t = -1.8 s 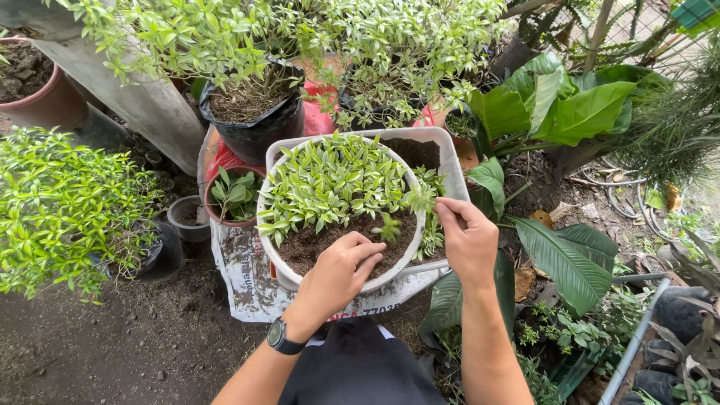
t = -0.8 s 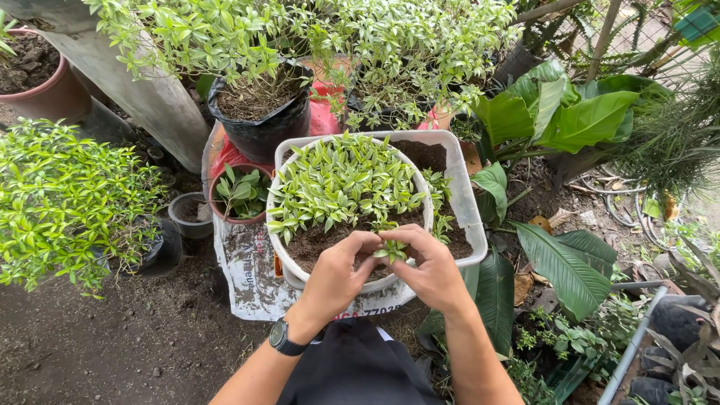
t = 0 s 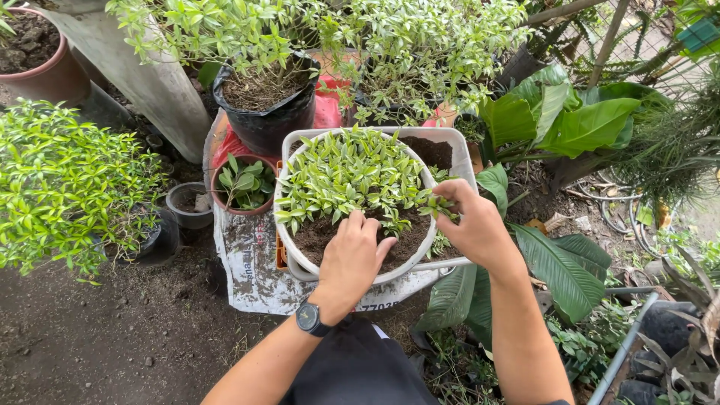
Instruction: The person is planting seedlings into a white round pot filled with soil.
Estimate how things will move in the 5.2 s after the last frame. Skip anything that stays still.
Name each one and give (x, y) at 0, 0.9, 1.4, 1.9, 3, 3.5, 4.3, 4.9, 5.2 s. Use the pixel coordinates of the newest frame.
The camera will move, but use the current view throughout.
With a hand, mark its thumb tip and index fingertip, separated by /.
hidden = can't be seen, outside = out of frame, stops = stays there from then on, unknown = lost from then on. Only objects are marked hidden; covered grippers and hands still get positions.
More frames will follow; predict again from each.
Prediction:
small green seedling with pale-edged leaves: (394, 224) (386, 247) (388, 248) (389, 252) (389, 250) (372, 229) (353, 218) (350, 216) (363, 221)
small leafy green seedling: (434, 204) (394, 196) (394, 199) (388, 200) (393, 202) stops
left hand: (392, 242)/(373, 232) (376, 257)/(372, 245) (378, 258)/(374, 247) (377, 261)/(374, 250) (379, 258)/(375, 249) (366, 240)/(362, 233) (351, 232)/(347, 227) (347, 229)/(348, 228) (354, 233)/(356, 231)
right hand: (436, 215)/(439, 188) (405, 211)/(396, 185) (403, 213)/(396, 189) (401, 213)/(392, 187) (415, 225)/(409, 219) (424, 245)/(417, 239) (383, 271)/(373, 258) (375, 261)/(381, 251) (369, 253)/(373, 213)

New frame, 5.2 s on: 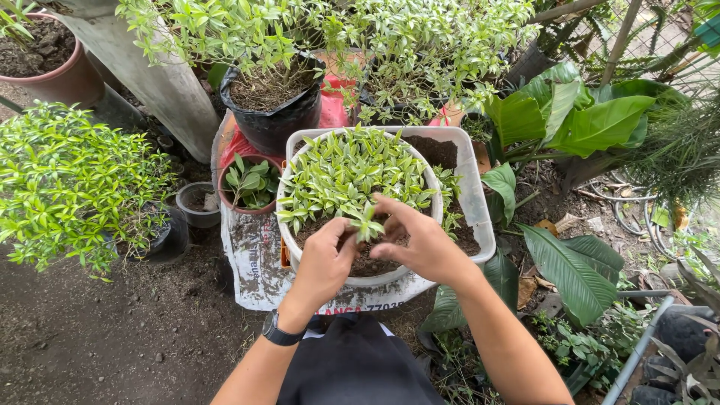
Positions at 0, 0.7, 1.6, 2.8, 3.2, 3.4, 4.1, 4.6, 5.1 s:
small green seedling with pale-edged leaves: (366, 223) (434, 226) (396, 204) (376, 204) (373, 206) (370, 205) (384, 206) hidden hidden
left hand: (357, 235)/(359, 232) (380, 253)/(379, 244) (367, 246)/(373, 234) (367, 245)/(373, 237) (368, 245)/(372, 238) (367, 247)/(373, 238) (372, 236)/(370, 221) (375, 227)/(381, 213) (373, 237)/(381, 222)
right hand: (372, 255)/(376, 214) (426, 236)/(427, 228) (393, 211)/(393, 199) (388, 219)/(382, 204) (389, 219)/(381, 207) (387, 221)/(379, 208) (408, 246)/(411, 227) (397, 223)/(393, 212) (401, 218)/(394, 208)

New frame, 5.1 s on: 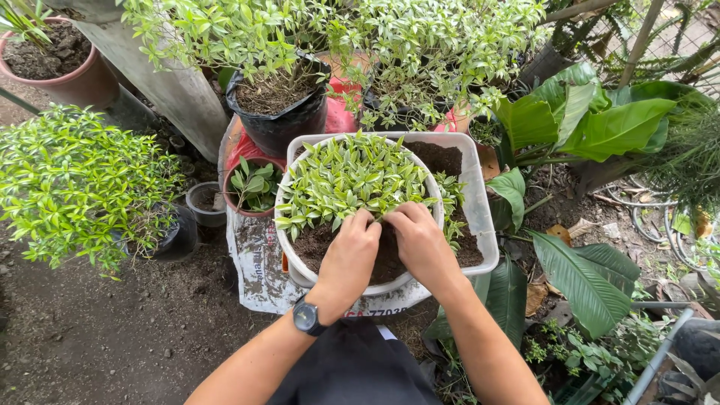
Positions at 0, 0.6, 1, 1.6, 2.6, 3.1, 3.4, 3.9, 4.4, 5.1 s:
small yellow-green seedling: hidden hidden hidden (454, 241) (390, 246) (387, 239) (385, 241) (386, 247) (396, 248) (414, 213)
left hand: (366, 246)/(375, 231) (376, 273)/(376, 263) (381, 259)/(371, 257) (383, 258)/(379, 234) (379, 254)/(385, 236) (366, 262)/(369, 242) (357, 258)/(358, 246) (354, 253)/(356, 243) (354, 250)/(356, 246) (344, 242)/(345, 234)
right hand: (395, 228)/(388, 217) (395, 266)/(393, 258) (403, 272)/(394, 259) (465, 245)/(465, 237) (395, 251)/(395, 242) (378, 249)/(382, 230) (372, 250)/(375, 228) (370, 251)/(372, 244) (380, 256)/(379, 244) (411, 227)/(413, 215)

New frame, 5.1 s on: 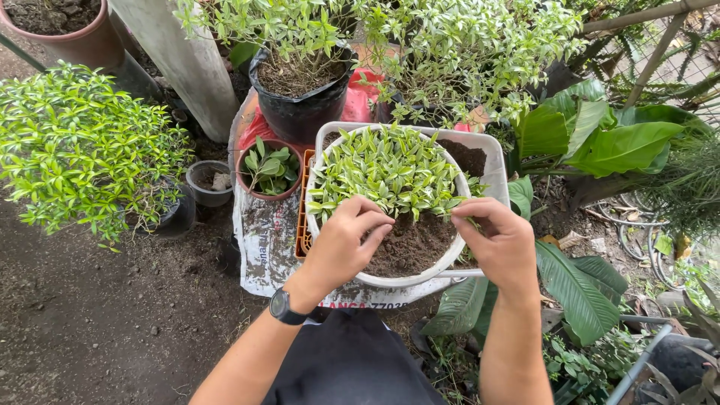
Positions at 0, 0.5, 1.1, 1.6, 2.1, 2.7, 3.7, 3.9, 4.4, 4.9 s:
small yellow-green seedling: (452, 209) (410, 209) (398, 205) (393, 202) (392, 202) (403, 206) hidden hidden hidden hidden
left hand: (387, 232)/(388, 224) (380, 244)/(392, 222) (384, 234)/(392, 202) (377, 229)/(386, 205) (375, 228)/(382, 208) (378, 229)/(381, 211) (386, 227)/(386, 202) (420, 273)/(410, 228) (462, 343)/(448, 296) (371, 272)/(379, 264)
right hand: (454, 222)/(457, 211) (405, 216)/(407, 209) (404, 216)/(402, 208) (401, 219)/(400, 210) (403, 223)/(399, 214) (424, 225)/(426, 215) (407, 225)/(410, 221) (414, 226)/(425, 233) (421, 236)/(432, 234) (480, 227)/(482, 213)

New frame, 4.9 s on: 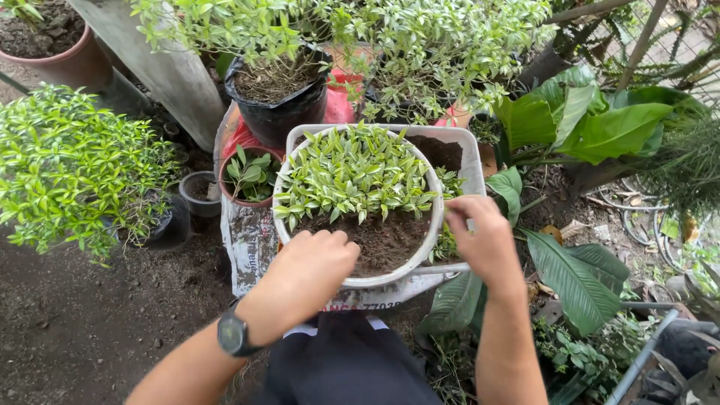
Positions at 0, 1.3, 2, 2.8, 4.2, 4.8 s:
green seedling with a rosette of leaves: hidden (378, 228) (404, 210) (331, 210) (341, 209) (342, 215)
left hand: (333, 270)/(342, 262) (356, 242)/(357, 238) (331, 242)/(338, 231) (332, 237)/(331, 221) stops
right hand: (446, 219)/(446, 204) (388, 243)/(385, 202) (393, 217)/(391, 205) (353, 224)/(340, 208) (355, 225)/(341, 200) (354, 228)/(337, 205)

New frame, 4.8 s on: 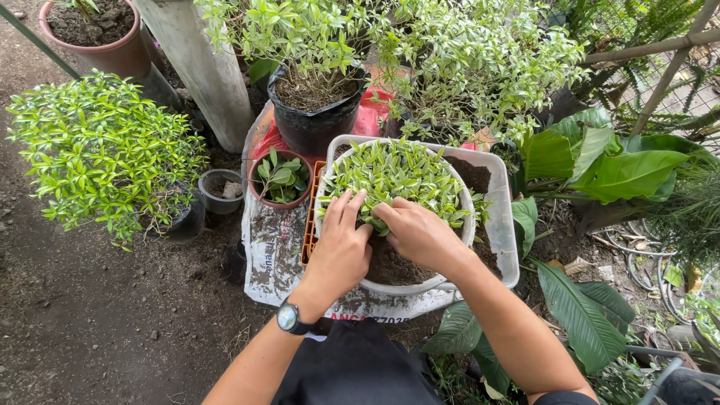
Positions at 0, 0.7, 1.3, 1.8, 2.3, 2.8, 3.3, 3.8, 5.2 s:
green seedling with a rosette of leaves: (378, 222) (409, 216) (385, 216) (378, 216) (379, 219) (388, 220) (423, 223) (425, 240) hidden
left hand: (364, 243)/(365, 231) (373, 235)/(377, 212) (370, 217)/(372, 204) (368, 214)/(372, 202) (366, 215)/(374, 201) (362, 218)/(376, 197) (368, 223)/(375, 221) (406, 251)/(403, 241) (396, 227)/(391, 221)
right hand: (388, 236)/(374, 211) (411, 226)/(413, 211) (393, 230)/(389, 204) (387, 229)/(382, 205) (390, 234)/(384, 206) (384, 238)/(391, 204) (436, 230)/(438, 222) (410, 257)/(418, 220) (494, 239)/(494, 229)

